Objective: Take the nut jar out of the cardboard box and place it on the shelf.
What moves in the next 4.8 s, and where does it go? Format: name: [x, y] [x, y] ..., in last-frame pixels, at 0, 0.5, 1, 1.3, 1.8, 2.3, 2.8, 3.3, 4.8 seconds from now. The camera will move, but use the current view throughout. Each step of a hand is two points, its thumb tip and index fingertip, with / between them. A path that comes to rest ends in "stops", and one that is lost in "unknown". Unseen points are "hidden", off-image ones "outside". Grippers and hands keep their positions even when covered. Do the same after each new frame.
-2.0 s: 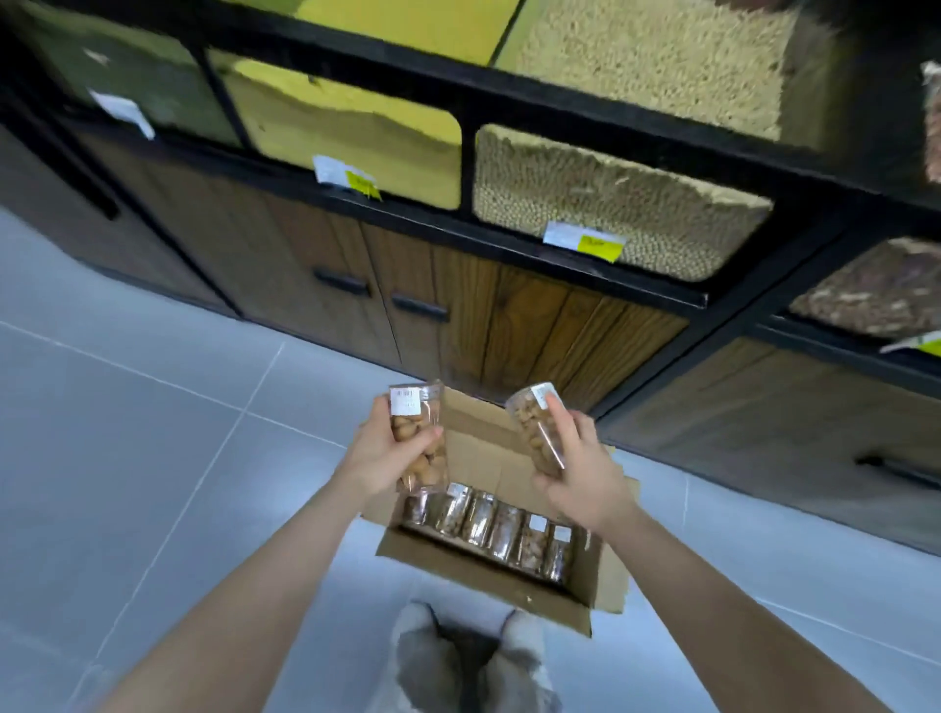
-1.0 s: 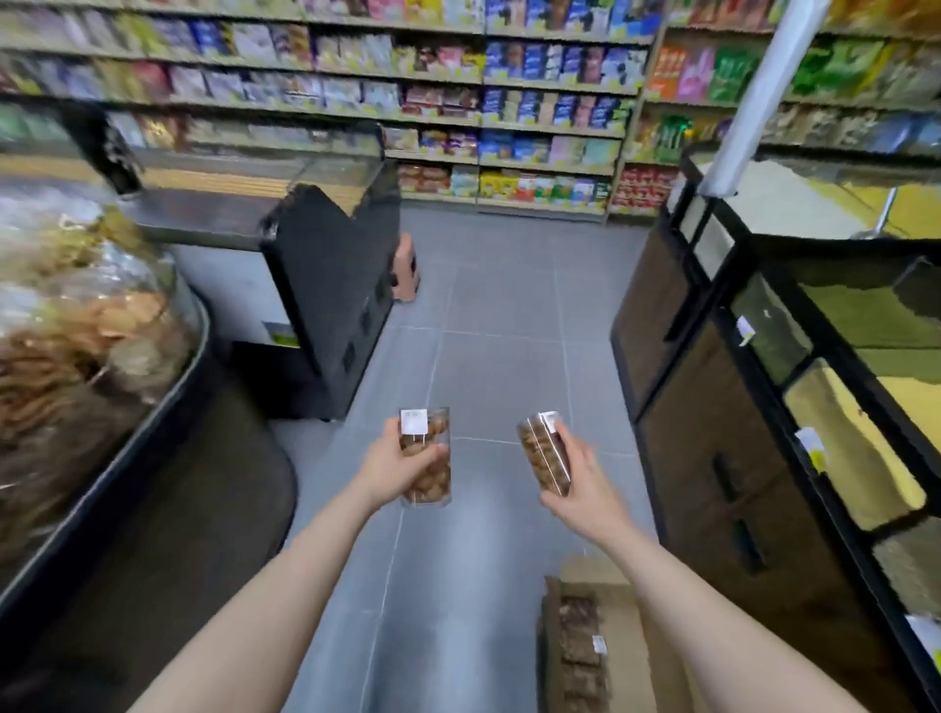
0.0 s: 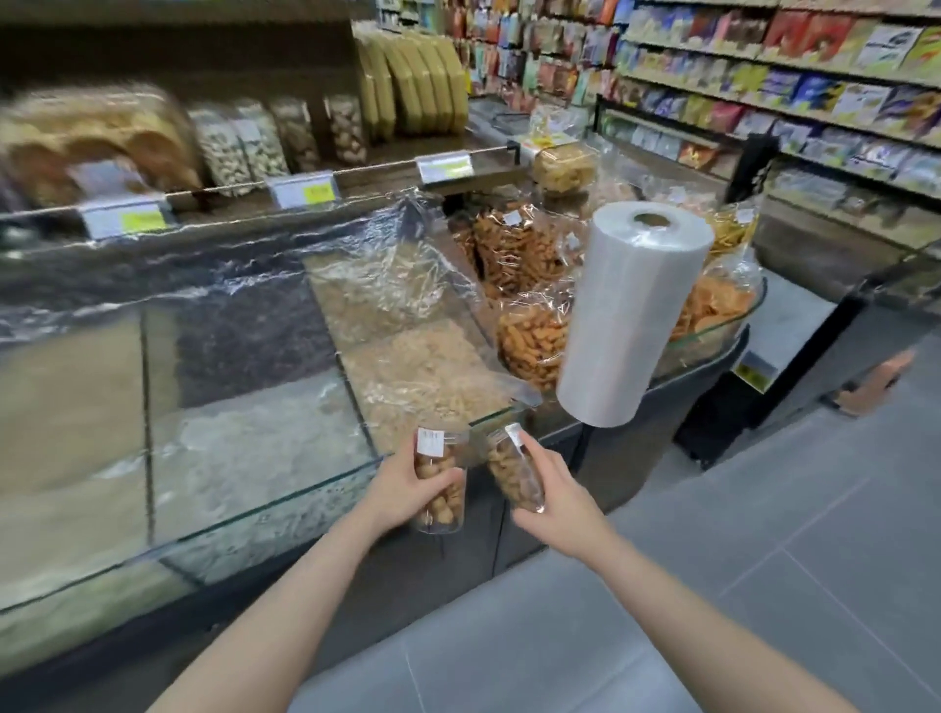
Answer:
clear jar of round nuts: [440, 478] [319, 334] [252, 200] [224, 145] [210, 143] [257, 138] [331, 101] [350, 134] hidden
clear jar of almonds: [515, 469] [417, 314] [356, 191] [333, 138] [304, 139] [306, 144] [306, 144] [306, 144] hidden
left hand: [461, 470]/[439, 437] [335, 324]/[306, 310] [266, 186]/[243, 166] [237, 129]/[208, 108] [221, 138]/[192, 112] [271, 137]/[252, 109] [278, 110]/[270, 97] [278, 138]/[263, 114] outside
right hand: [513, 507]/[519, 425] [403, 321]/[430, 273] [339, 203]/[373, 164] [320, 151]/[338, 107] [302, 158]/[311, 128] [277, 107]/[271, 84] [321, 88]/[323, 57] [336, 127]/[348, 102] outside

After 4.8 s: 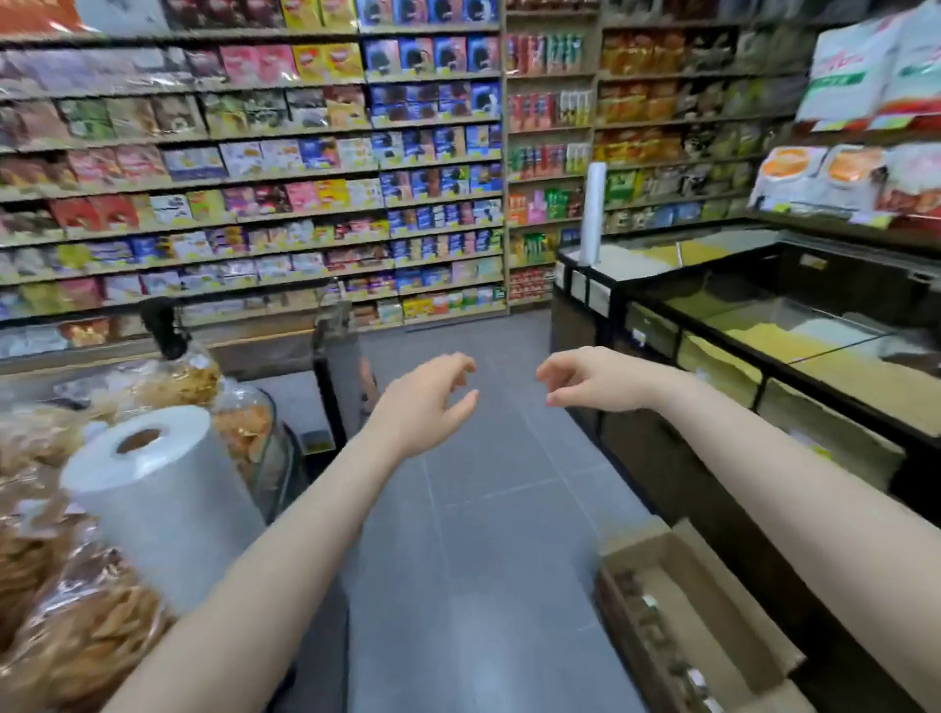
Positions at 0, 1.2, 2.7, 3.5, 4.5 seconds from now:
clear jar of round nuts: [685, 687] [685, 687] [679, 679] [695, 625] [693, 618]
left hand: [473, 388]/[472, 365] [633, 355]/[637, 353] [681, 611]/[693, 615] [684, 637]/[705, 636] [684, 628]/[697, 626]
right hand: [541, 397]/[532, 381] [702, 387]/[699, 389] [685, 664]/[704, 668] [699, 624]/[715, 616] [693, 687]/[705, 692]

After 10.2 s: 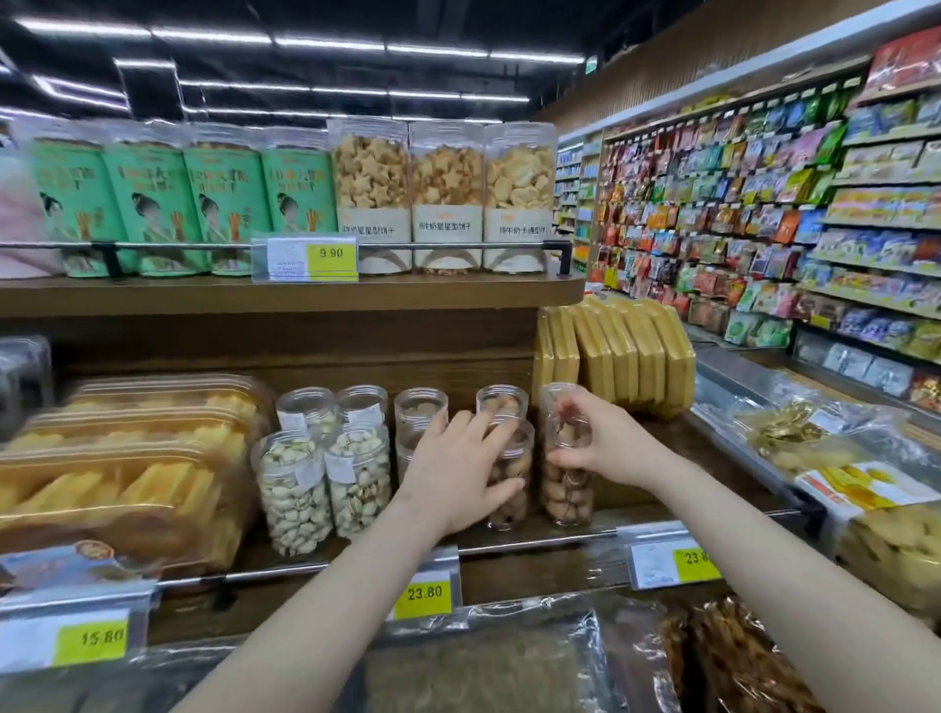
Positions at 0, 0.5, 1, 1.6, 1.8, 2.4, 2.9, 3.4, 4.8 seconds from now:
left hand: [524, 471]/[516, 406] [577, 460]/[562, 410] unknown
right hand: [545, 457]/[550, 411] [640, 472]/[630, 431] unknown

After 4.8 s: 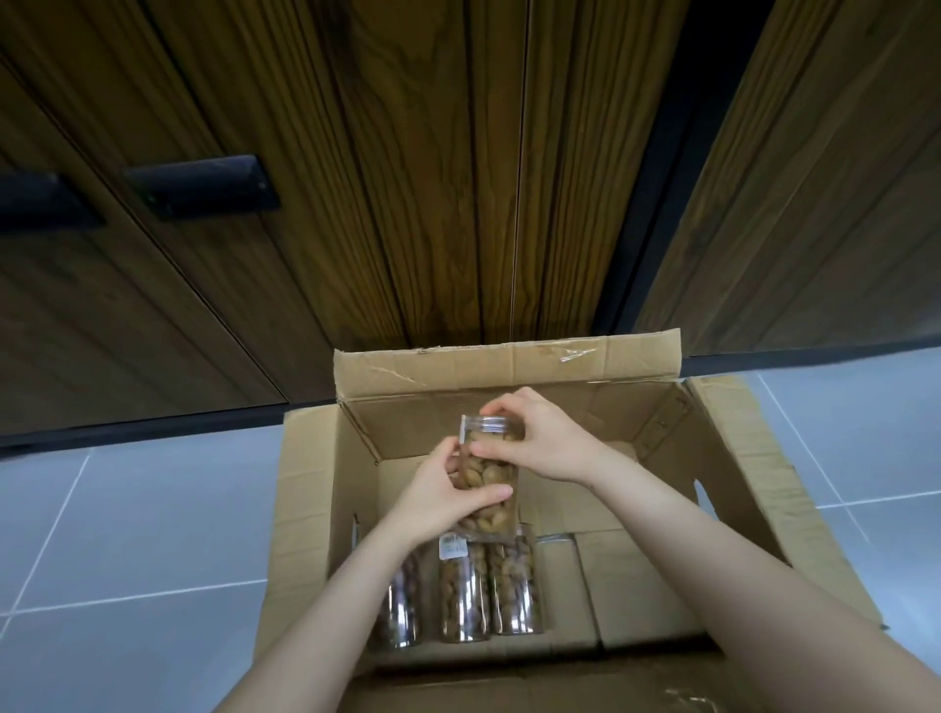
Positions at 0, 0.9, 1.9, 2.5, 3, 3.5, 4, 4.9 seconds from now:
clear jar of almonds: [487, 478] [450, 443] hidden hidden hidden hidden hidden hidden
clear jar of almonds: [513, 584] [585, 512] hidden hidden hidden hidden hidden hidden
left hand: [512, 493]/[485, 449] [481, 447]/[448, 414] unknown
right hand: [473, 445]/[477, 414] [559, 472]/[579, 451] unknown

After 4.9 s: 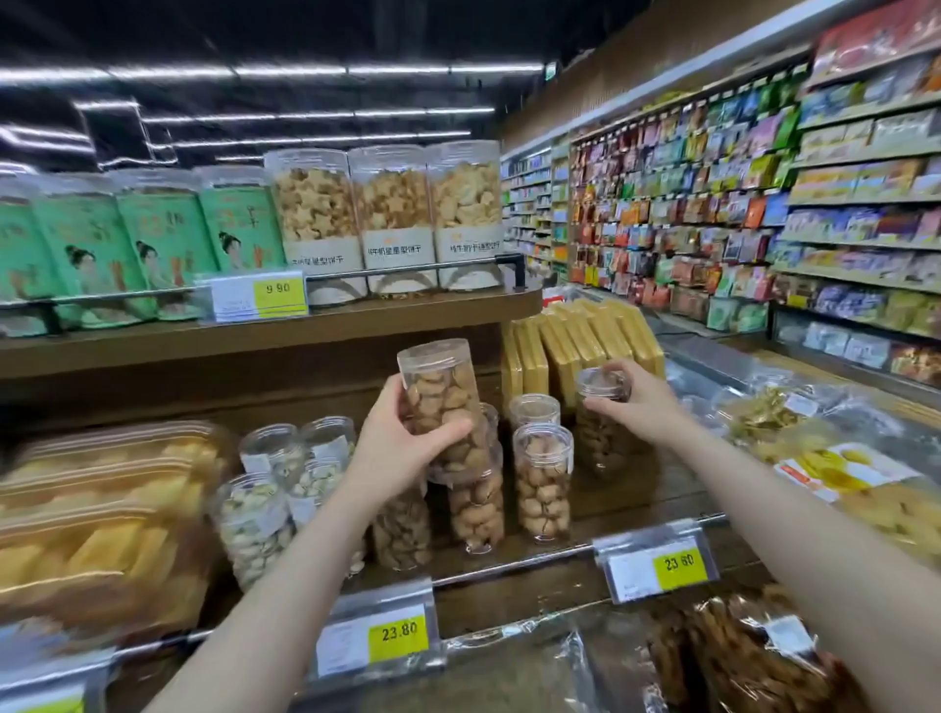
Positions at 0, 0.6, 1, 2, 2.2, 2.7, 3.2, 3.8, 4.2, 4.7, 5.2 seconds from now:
clear jar of almonds: [445, 410] [504, 424] [635, 434] [652, 425] [653, 435] [653, 435] hidden hidden hidden hidden hidden
clear jar of almonds: [603, 419] [584, 432] [584, 432] [584, 432] [584, 432] [584, 432] hidden hidden hidden hidden hidden
left hand: [475, 428]/[439, 384] [538, 451]/[500, 381] [589, 420]/[557, 372] [572, 430]/[559, 385] [598, 413]/[584, 369] unknown
right hand: [583, 399]/[600, 367] [558, 325]/[552, 316] [602, 378]/[607, 352] [633, 393]/[650, 356] [673, 395]/[679, 356] unknown

